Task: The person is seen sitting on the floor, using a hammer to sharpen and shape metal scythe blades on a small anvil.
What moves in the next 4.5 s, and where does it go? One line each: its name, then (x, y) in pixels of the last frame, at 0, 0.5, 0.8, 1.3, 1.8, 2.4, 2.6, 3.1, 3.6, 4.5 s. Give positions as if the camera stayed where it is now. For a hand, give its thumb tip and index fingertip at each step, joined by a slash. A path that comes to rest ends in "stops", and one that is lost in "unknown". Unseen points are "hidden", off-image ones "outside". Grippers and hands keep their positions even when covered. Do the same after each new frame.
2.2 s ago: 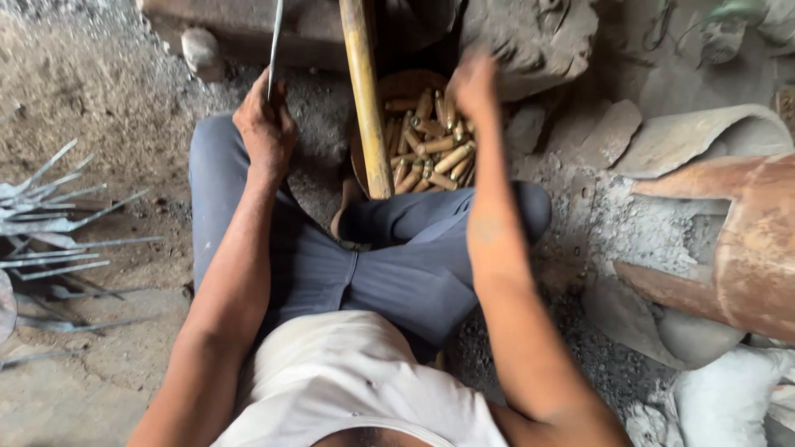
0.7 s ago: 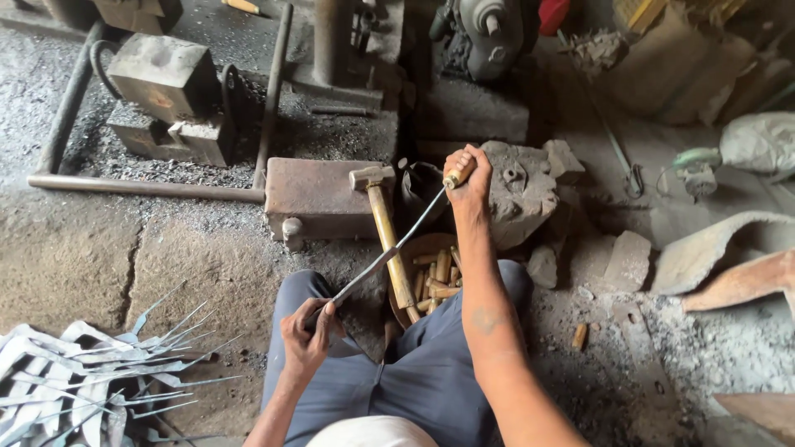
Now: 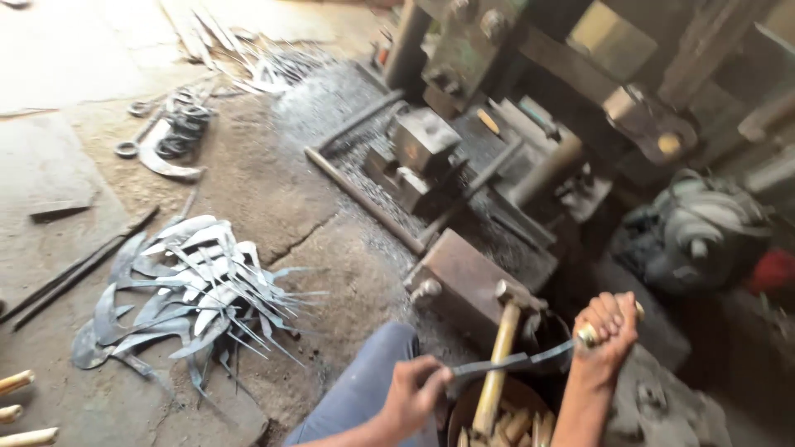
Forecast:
sledge hammer with yellow wooden handle: (503, 341) (503, 341) (503, 341) (503, 341) (489, 327) (551, 256) (515, 291) (505, 309) (550, 263) (516, 305)
curved steel sickle blade: (491, 365) (481, 331) (456, 304) (480, 279) hidden hidden hidden hidden hidden hidden
short wooden sickle handle: (609, 323) (618, 315) (527, 288) (482, 267) (479, 276) (476, 281) (470, 288) (461, 286) (464, 293) (454, 301)
left hand: (447, 373)/(446, 382) (442, 338)/(442, 329) (440, 304)/(440, 299) (501, 273)/(503, 268) (501, 288)/(483, 291) (490, 297)/(476, 299) (481, 299)/(479, 297) (473, 299)/(462, 300) (472, 307)/(460, 306) (461, 320)/(454, 316)
right hand: (631, 292)/(621, 320) (629, 290)/(623, 319) (509, 277)/(515, 283) (469, 319)/(494, 309) (502, 309)/(495, 310) (551, 277)/(554, 276) (495, 302)/(502, 302) (488, 325)/(498, 322) (531, 298)/(541, 291) (495, 327)/(505, 324)

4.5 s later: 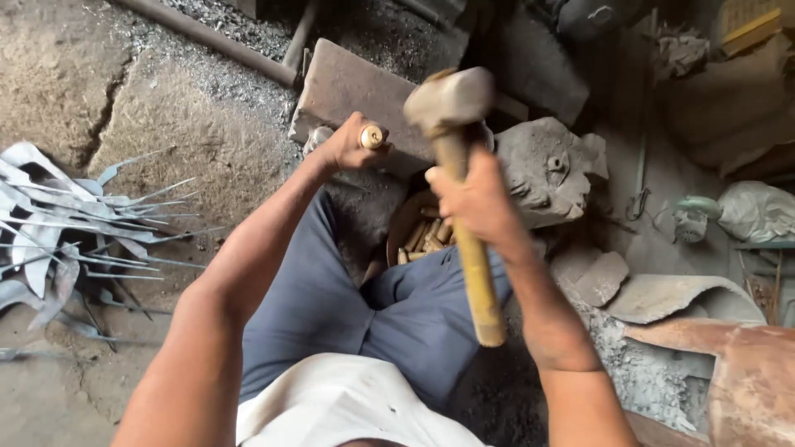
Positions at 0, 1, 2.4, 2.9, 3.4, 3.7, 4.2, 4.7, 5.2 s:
sledge hammer with yellow wooden handle: (460, 180) (424, 181) (571, 330) (553, 306) (416, 159) (416, 167) (416, 168) (413, 165) (405, 164)
curved steel sickle blade: hidden hidden (340, 214) (345, 190) (329, 208) (328, 210) (334, 193) (336, 178) (337, 176)
short wooden sickle handle: (370, 137) (367, 126) (373, 196) (375, 127) (369, 117) (370, 122) (373, 124) (371, 118) (367, 126)
left hand: (386, 156)/(376, 155) (379, 144)/(368, 141) (345, 217)/(342, 206) (342, 199)/(344, 207) (343, 178)/(339, 202) stops
right hand: (431, 180)/(441, 169) (394, 170)/(409, 163) (513, 315)/(525, 305) (498, 299)/(503, 294) (394, 157)/(402, 165) (391, 157)/(398, 166) (398, 158)/(409, 163) (403, 141)/(400, 148) (387, 155)/(399, 159)

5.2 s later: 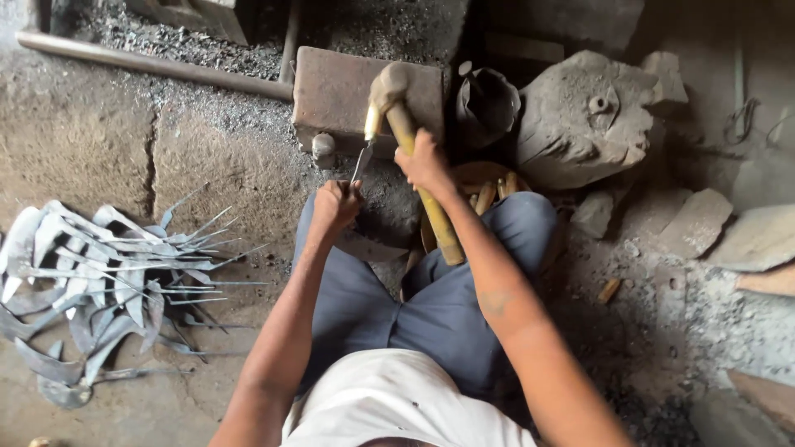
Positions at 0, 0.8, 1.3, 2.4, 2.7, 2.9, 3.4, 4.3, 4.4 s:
sledge hammer with yellow wooden handle: (414, 149) (406, 171) (406, 171) (419, 27) (381, 163) (399, 90) (408, 169) (585, 338) (580, 329)
curved steel sickle blade: (355, 178) (349, 158) (361, 152) hidden hidden hidden hidden (354, 199) (351, 198)
short wooden sickle handle: (373, 120) (387, 95) (344, 123) (344, 121) (343, 118) (345, 117) (348, 115) (360, 83) (364, 90)
left hand: (361, 183)/(361, 200) (345, 165)/(342, 183) (360, 129)/(352, 117) (364, 112)/(354, 130) (360, 112)/(354, 123) (361, 107)/(351, 122) (365, 107)/(357, 117) (357, 64)/(376, 73) (363, 74)/(380, 77)
right hand: (396, 145)/(411, 145) (375, 121)/(386, 100) (372, 148)/(372, 132) (383, 80)/(394, 59) (353, 147)/(365, 128) (373, 104)/(382, 90) (379, 171)/(392, 162) (531, 328)/(546, 316) (527, 324)/(536, 309)

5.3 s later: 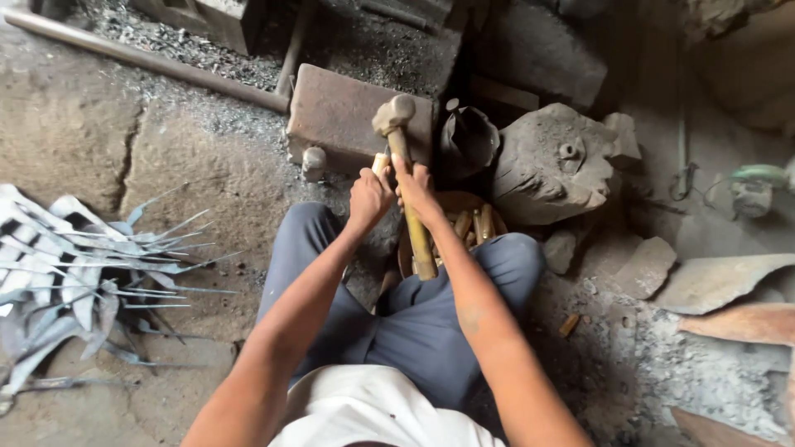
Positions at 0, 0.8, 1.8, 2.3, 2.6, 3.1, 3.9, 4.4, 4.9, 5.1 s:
sledge hammer with yellow wooden handle: (405, 174) (635, 114) (417, 214) (589, 58) (386, 176) (448, 121) (391, 186) (412, 192) (430, 191) (436, 171)
curved steel sickle blade: hidden hidden hidden (366, 270) (362, 269) (354, 284) (345, 275) (332, 273) (352, 127) (354, 130)
short wooden sickle handle: (379, 169) (361, 162) (350, 140) (366, 160) (356, 161) (365, 173) (357, 165) (339, 152) (219, 126) (223, 134)
left hand: (386, 168)/(373, 180) (381, 166)/(371, 173) (359, 153)/(352, 149) (365, 172)/(374, 192) (350, 170)/(363, 193) (364, 183)/(364, 200) (358, 174)/(364, 193) (350, 165)/(346, 184) (238, 98)/(256, 117) (235, 106)/(259, 127)
right hand: (393, 157)/(397, 175) (523, 138)/(542, 137) (399, 229)/(408, 219) (520, 79)/(536, 83) (386, 153)/(399, 157) (420, 142)/(429, 142) (384, 193)/(393, 192) (399, 194)/(407, 199) (409, 185)/(420, 190) (427, 158)/(427, 175)

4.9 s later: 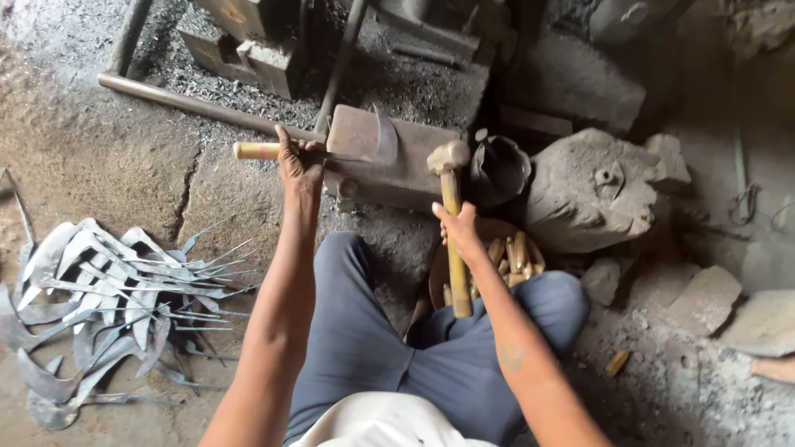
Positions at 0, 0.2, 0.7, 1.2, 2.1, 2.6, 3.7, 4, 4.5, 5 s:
sledge hammer with yellow wooden handle: (452, 214) (456, 194) (405, 196) (446, 142) (538, 99) (461, 157) (455, 159) (418, 203) (442, 218) (459, 187)
curved steel sickle blade: (379, 151) (382, 154) (368, 172) (388, 174) (382, 180) (382, 180) (379, 170) (377, 165) (374, 167) (389, 161)
short wooden sickle handle: (258, 150) (262, 158) (261, 158) (265, 148) (263, 136) (263, 138) (254, 149) (253, 150) (248, 124) (387, 272)
left hand: (277, 125)/(292, 143) (274, 132)/(294, 151) (289, 137)/(296, 152) (298, 136)/(301, 150) (293, 133)/(297, 139) (293, 134)/(297, 138) (286, 138)/(292, 145) (287, 135)/(293, 143) (268, 111)/(289, 131) (402, 259)/(396, 250)
right hand: (433, 207)/(443, 212) (449, 182)/(449, 198) (407, 170)/(414, 190) (435, 159)/(441, 169) (474, 130)/(475, 138) (439, 188)/(447, 192) (429, 194)/(436, 198) (415, 218)/(422, 216) (432, 231)/(441, 230) (439, 219)/(448, 216)

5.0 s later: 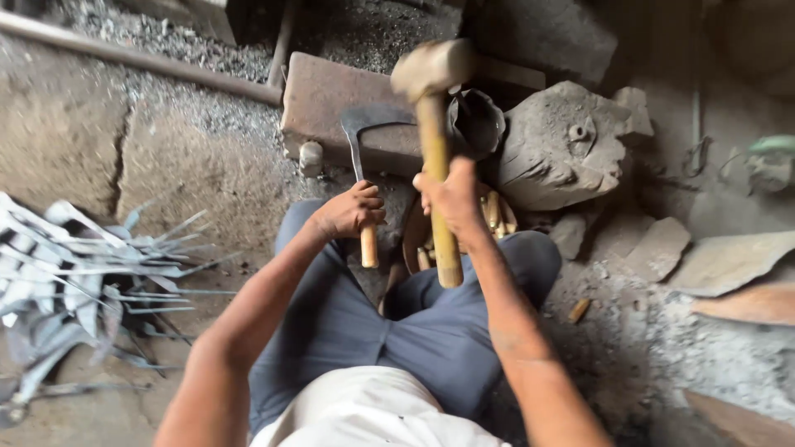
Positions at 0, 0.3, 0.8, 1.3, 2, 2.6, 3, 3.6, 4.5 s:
sledge hammer with yellow wooden handle: (436, 147) (542, 65) (461, 82) (469, 92) (423, 149) (392, 142) (392, 142) (392, 142) (405, 152)
curved steel sickle blade: (358, 122) (356, 123) (354, 122) (346, 127) (321, 127) (257, 136) (204, 162) (348, 43) (324, 126)
short wooden sickle handle: (369, 243) (373, 245) (376, 245) (388, 249) (373, 243) (371, 224) (345, 220) (374, 193) (359, 55)
left hand: (384, 228)/(377, 219) (384, 232)/(377, 224) (383, 232)/(378, 224) (384, 232)/(383, 223) (373, 225)/(370, 217) (335, 217)/(338, 208) (331, 220)/(331, 213) (345, 290)/(357, 278) (319, 156)/(320, 157)
right hand: (418, 184)/(428, 179) (444, 94)/(454, 95) (430, 111)/(438, 114) (438, 138)/(451, 138) (417, 168)/(425, 159) (351, 181)/(358, 172) (330, 237)/(343, 233) (351, 171)/(366, 182) (399, 159)/(417, 152)

